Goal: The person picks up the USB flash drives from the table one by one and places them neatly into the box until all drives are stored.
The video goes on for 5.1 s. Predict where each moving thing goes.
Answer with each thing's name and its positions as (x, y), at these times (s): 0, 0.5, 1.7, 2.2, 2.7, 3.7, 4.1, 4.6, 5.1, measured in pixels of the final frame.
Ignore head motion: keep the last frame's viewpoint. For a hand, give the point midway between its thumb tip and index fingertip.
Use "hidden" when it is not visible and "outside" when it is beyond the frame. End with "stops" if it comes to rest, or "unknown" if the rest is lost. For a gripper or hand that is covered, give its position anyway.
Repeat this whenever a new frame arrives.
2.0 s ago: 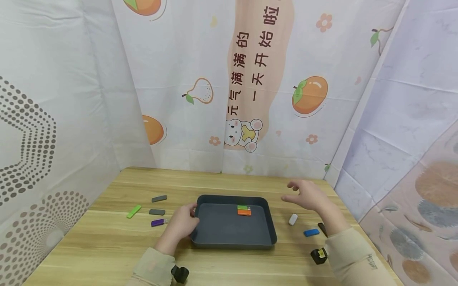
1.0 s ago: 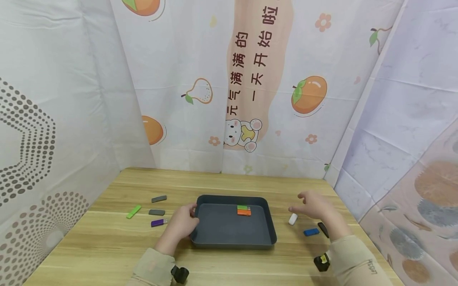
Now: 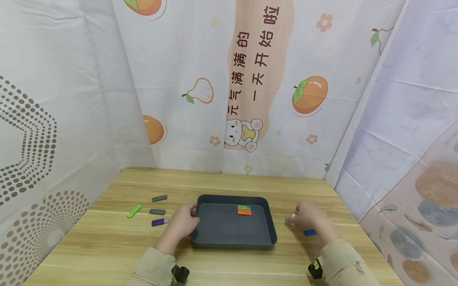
white USB flash drive: (293, 218) (293, 216) (292, 216) (292, 216) (291, 216) (289, 215) (290, 212) (290, 205) (288, 200)
right hand: (292, 219) (291, 221) (293, 218) (294, 220) (294, 220) (292, 220) (292, 217) (293, 210) (290, 205)

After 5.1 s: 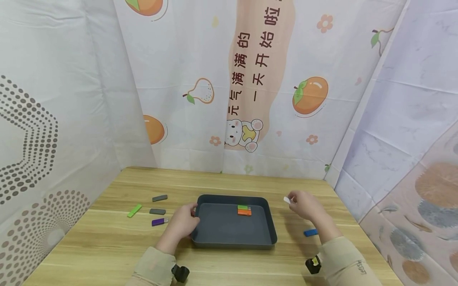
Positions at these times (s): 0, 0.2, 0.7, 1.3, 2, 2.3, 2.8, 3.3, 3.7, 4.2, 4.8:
white USB flash drive: (288, 200) (286, 199) (282, 198) (274, 197) (264, 197) (258, 199) (251, 200) (245, 203) (243, 205) (242, 210) (241, 215)
right hand: (290, 205) (288, 204) (284, 203) (276, 202) (265, 201) (260, 202) (252, 204) (246, 208) (244, 210) (244, 213) (243, 218)

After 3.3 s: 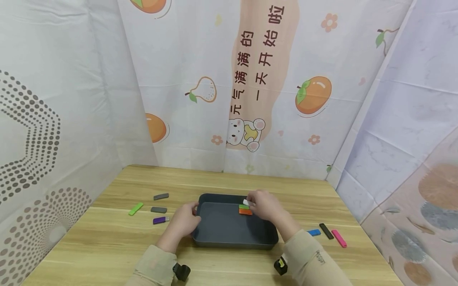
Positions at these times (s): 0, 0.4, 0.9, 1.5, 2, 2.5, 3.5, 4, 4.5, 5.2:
white USB flash drive: (247, 203) (245, 205) (243, 210) (243, 214) stops
right hand: (248, 207) (245, 210) (245, 213) (244, 217) (245, 218) (245, 218) (249, 210) (257, 203) (266, 201) (276, 203)

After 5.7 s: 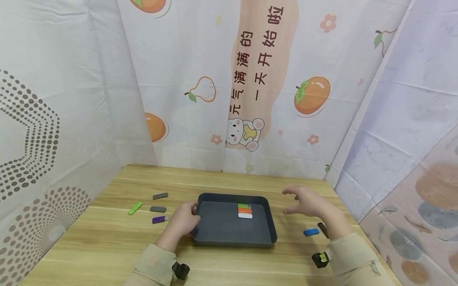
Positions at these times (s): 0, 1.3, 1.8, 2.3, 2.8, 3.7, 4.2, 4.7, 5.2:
right hand: (282, 205) (301, 218) (305, 226) (309, 231) (311, 235) stops

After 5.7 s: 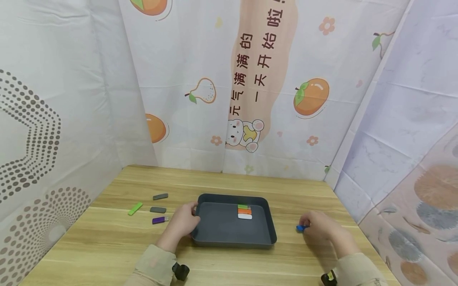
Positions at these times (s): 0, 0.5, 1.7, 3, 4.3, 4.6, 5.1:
blue USB flash drive: (301, 228) (294, 223) (283, 207) (273, 202) (259, 204) (255, 205) (251, 208)
right hand: (303, 234) (294, 229) (283, 213) (273, 207) (259, 209) (256, 210) (251, 213)

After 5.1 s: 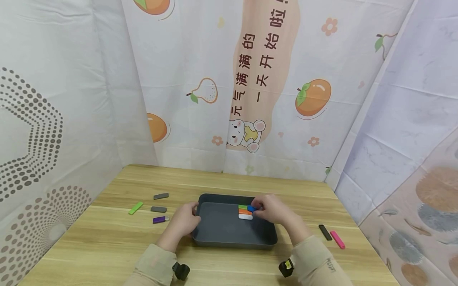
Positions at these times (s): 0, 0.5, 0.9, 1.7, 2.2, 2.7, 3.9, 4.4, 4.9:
blue USB flash drive: (252, 209) (247, 212) (245, 215) (244, 218) stops
right hand: (252, 214) (247, 217) (245, 219) (244, 223) (244, 224) (244, 224) (245, 222) (248, 215) (256, 209)

